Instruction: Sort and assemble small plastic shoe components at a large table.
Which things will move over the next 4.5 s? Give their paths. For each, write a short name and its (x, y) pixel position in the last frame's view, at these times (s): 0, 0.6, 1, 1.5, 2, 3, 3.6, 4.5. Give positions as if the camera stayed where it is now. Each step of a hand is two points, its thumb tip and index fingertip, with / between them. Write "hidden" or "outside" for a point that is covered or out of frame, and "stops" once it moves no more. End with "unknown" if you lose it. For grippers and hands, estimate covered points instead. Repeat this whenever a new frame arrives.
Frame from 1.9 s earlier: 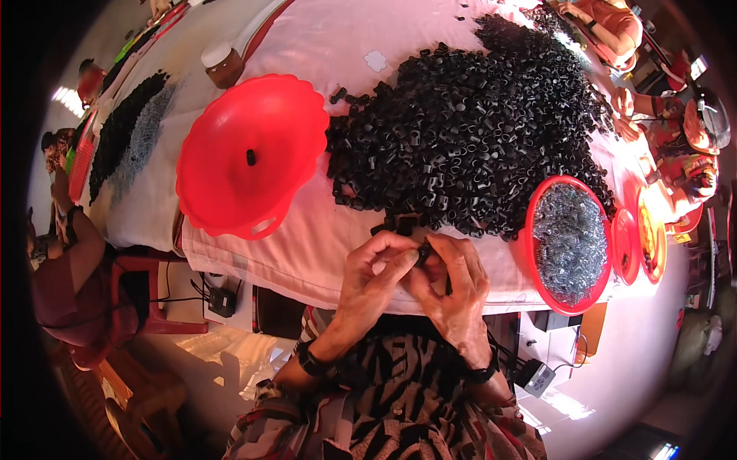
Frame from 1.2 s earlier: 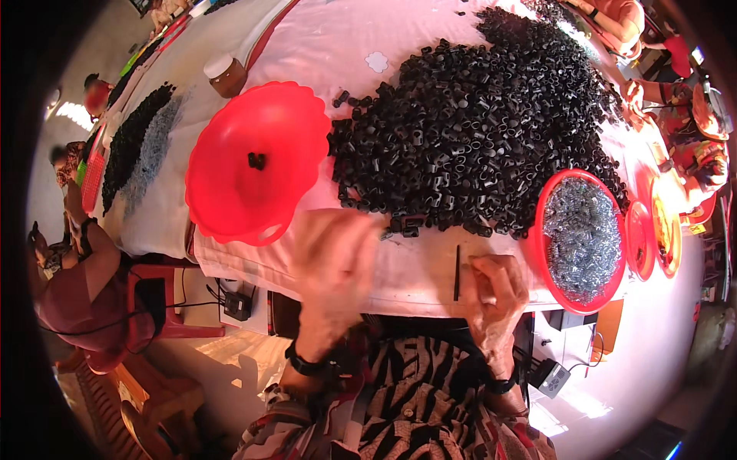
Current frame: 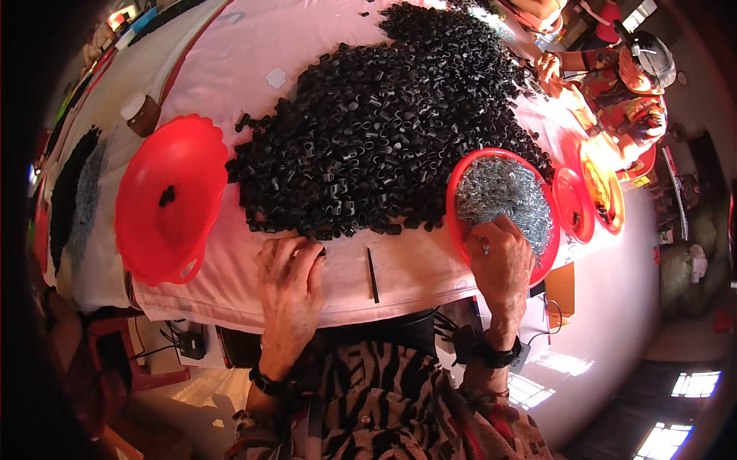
small black plastic clip: (321, 251) (321, 258) (321, 256) (321, 254) (325, 255) (321, 252) (362, 275) (359, 269)
left hand: (317, 260)/(318, 248) (315, 263)/(319, 251) (314, 262)/(319, 251) (316, 259)/(319, 245) (323, 261)/(323, 248) (321, 260)/(325, 240) (358, 286)/(358, 266) (354, 280)/(355, 264)
right hand: (474, 239)/(475, 238) (475, 240)/(477, 237) (476, 239)/(472, 233) (483, 235)/(485, 231) (487, 233)/(485, 228) (496, 224)/(489, 210) (413, 258)/(417, 245) (374, 280)/(372, 265)

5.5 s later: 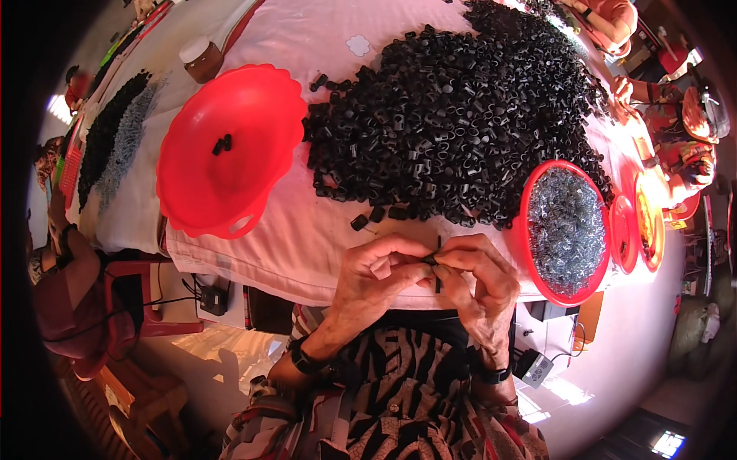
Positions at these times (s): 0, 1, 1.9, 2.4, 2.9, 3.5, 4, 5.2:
small black plastic clip: (430, 259) (405, 247) (424, 254) (412, 248) (410, 253) (408, 253) (410, 247) (223, 150)
left hand: (424, 272)/(428, 251) (395, 258)/(399, 239) (410, 268)/(414, 253) (402, 257)/(404, 243) (407, 260)/(410, 254) (400, 256)/(402, 252) (400, 253)/(402, 247) (516, 427)/(524, 416)
right hand: (443, 270)/(444, 257) (430, 252)/(435, 238) (428, 258)/(432, 250) (409, 272)/(420, 241) (412, 267)/(425, 242) (407, 263)/(421, 243) (404, 263)/(417, 242) (529, 153)/(514, 146)

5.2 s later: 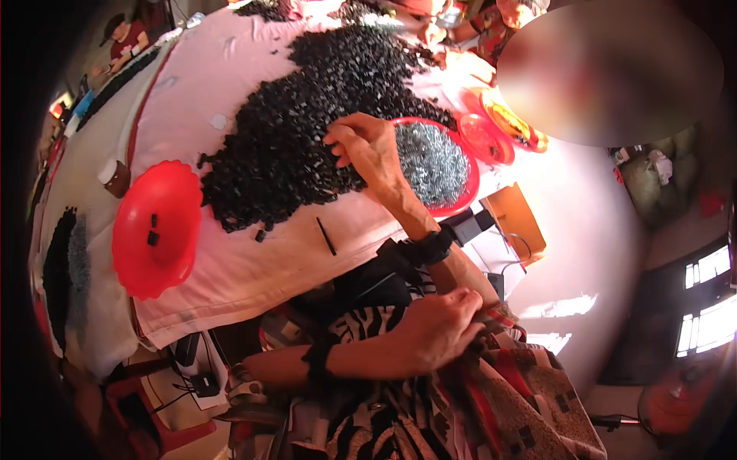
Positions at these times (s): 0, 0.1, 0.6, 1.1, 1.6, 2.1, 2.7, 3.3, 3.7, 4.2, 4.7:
small black plastic clip: (260, 236) (260, 236) (260, 236) (260, 236) (260, 236) (260, 236) (260, 236) (260, 236) (260, 236) (256, 242) (279, 239)
left hand: (476, 325)/(472, 311) (479, 330)/(475, 319) (502, 327)/(485, 317) (496, 319)/(491, 316) (447, 343)/(491, 325) (435, 318)/(455, 298) (426, 328)/(432, 323) (412, 344)/(412, 342) (277, 256)/(271, 243) (257, 251)/(253, 240) (284, 249)/(280, 232)
right hand: (336, 129)/(327, 131) (340, 121)/(331, 123) (346, 96)/(336, 97) (308, 103)/(305, 104) (338, 68)/(329, 67) (443, 43)/(435, 40) (472, 53)/(463, 50) (368, 105)/(358, 109) (337, 215)/(334, 211) (412, 188)/(410, 180) (403, 181)/(397, 178)

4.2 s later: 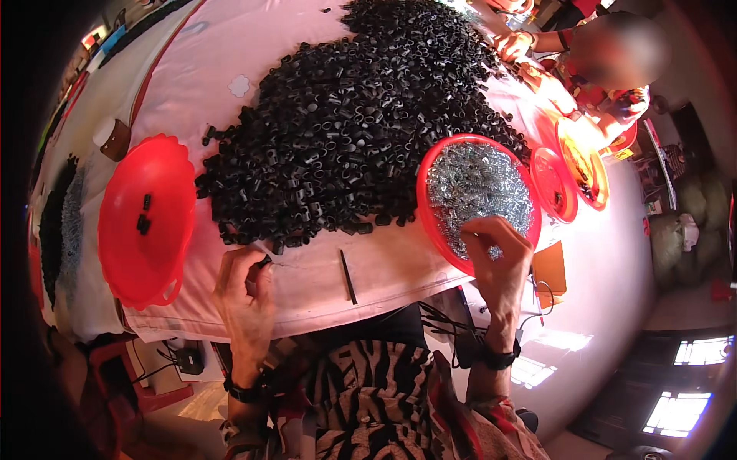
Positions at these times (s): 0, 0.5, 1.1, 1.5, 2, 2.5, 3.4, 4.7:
small black plastic clip: (265, 261) (294, 267) (312, 268) (338, 268) (339, 266) (338, 271) (277, 256) (302, 269)
left hand: (266, 268)/(262, 257) (298, 274)/(296, 256) (318, 278)/(318, 259) (340, 279)/(336, 261) (342, 279)/(338, 255) (343, 281)/(338, 260) (280, 266)/(275, 246) (304, 279)/(302, 260)
right hand: (470, 235)/(470, 226) (460, 219)/(453, 213) (464, 202)/(456, 193) (373, 246)/(364, 239) (356, 256)/(351, 247) (352, 265)/(356, 258) (351, 275)/(359, 262) (381, 277)/(382, 270)

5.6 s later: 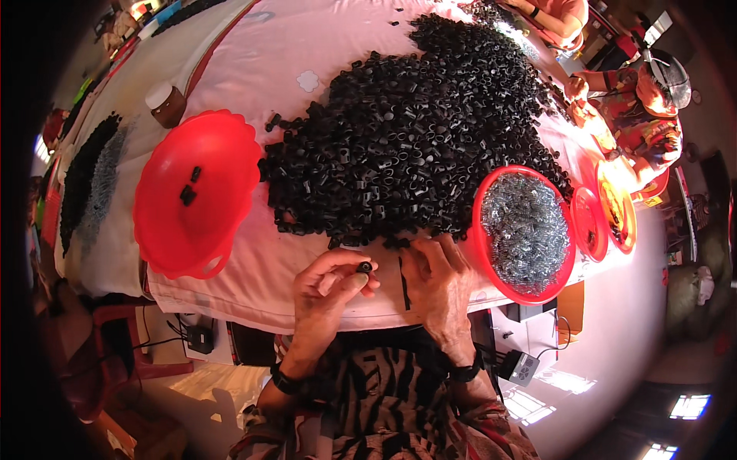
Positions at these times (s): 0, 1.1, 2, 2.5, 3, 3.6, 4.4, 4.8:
small black plastic clip: (364, 268) (378, 267) (385, 265) (386, 266) (380, 264) (379, 264) (249, 228) (197, 207)
left hand: (360, 276)/(364, 260) (372, 276)/(376, 258) (377, 277)/(379, 262) (379, 276)/(382, 263) (373, 273)/(374, 265) (373, 270)/(372, 267) (249, 242)/(240, 230) (290, 241)/(282, 230)
right hand: (409, 252)/(416, 246) (423, 257)/(423, 240) (397, 270)/(396, 258) (393, 269)/(394, 256) (378, 282)/(386, 256) (375, 280)/(384, 256) (428, 272)/(442, 249) (460, 264)/(459, 253)

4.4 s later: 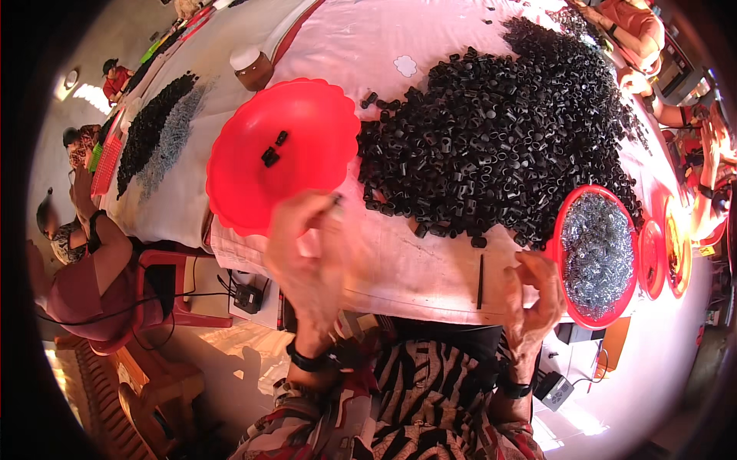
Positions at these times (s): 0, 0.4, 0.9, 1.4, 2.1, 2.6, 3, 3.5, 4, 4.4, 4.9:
small black plastic clip: (336, 200) (280, 170) stops
small black plastic clip: (420, 230) (420, 230) (432, 237) (429, 240) (456, 275) (457, 277) (439, 258) (436, 257) (436, 257) stops
thin black stick tool: (480, 282) (480, 282) (480, 282) (480, 282) hidden hidden (480, 273) (474, 293) (455, 284) (456, 278) (448, 271)
left hand: (335, 214)/(328, 200) (377, 220)/(371, 207) (420, 247)/(428, 234) (420, 247)/(429, 230) (445, 275)/(450, 266) (444, 281)/(452, 269) (431, 264)/(437, 253) (428, 259)/(433, 250) unknown
right hand: (504, 275)/(520, 254) (533, 272)/(535, 261) (582, 276)/(584, 267) (569, 249)/(568, 241) (459, 282)/(462, 265) (462, 286)/(469, 270) (475, 293)/(492, 282) (478, 301)/(481, 289) (458, 293)/(460, 281) (460, 287)/(462, 272) (448, 299)/(458, 272)

